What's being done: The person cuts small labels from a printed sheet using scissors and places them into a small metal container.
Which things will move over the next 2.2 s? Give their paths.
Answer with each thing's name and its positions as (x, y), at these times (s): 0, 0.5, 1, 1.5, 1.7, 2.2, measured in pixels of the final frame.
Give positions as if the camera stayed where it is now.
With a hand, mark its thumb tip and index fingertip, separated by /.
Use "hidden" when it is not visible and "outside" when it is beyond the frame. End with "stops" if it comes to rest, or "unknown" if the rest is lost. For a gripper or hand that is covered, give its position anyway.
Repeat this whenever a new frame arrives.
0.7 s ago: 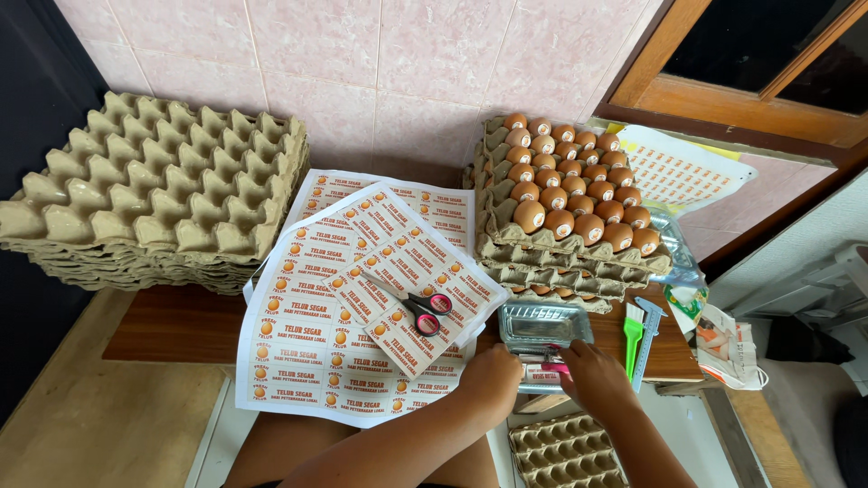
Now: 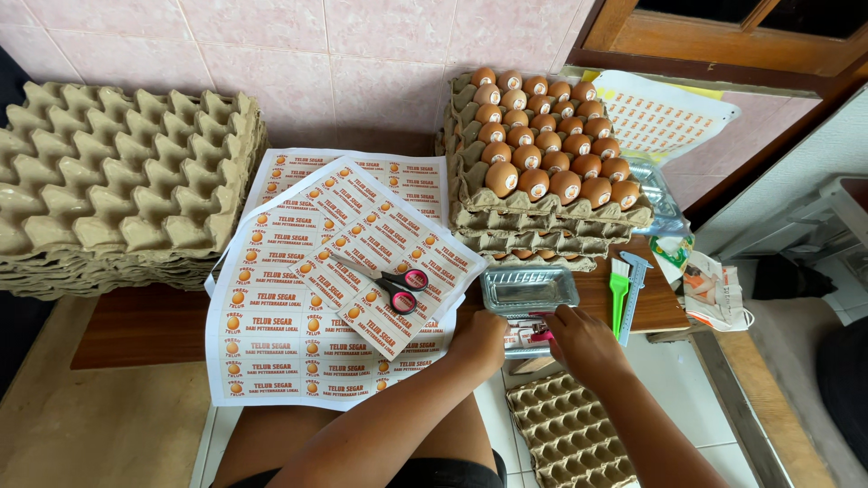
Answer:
left hand: (505, 333)/(497, 339) (503, 332)/(503, 330) (513, 338)/(516, 337) (510, 340)/(516, 328) (514, 340)/(522, 327) (504, 330)/(518, 309)

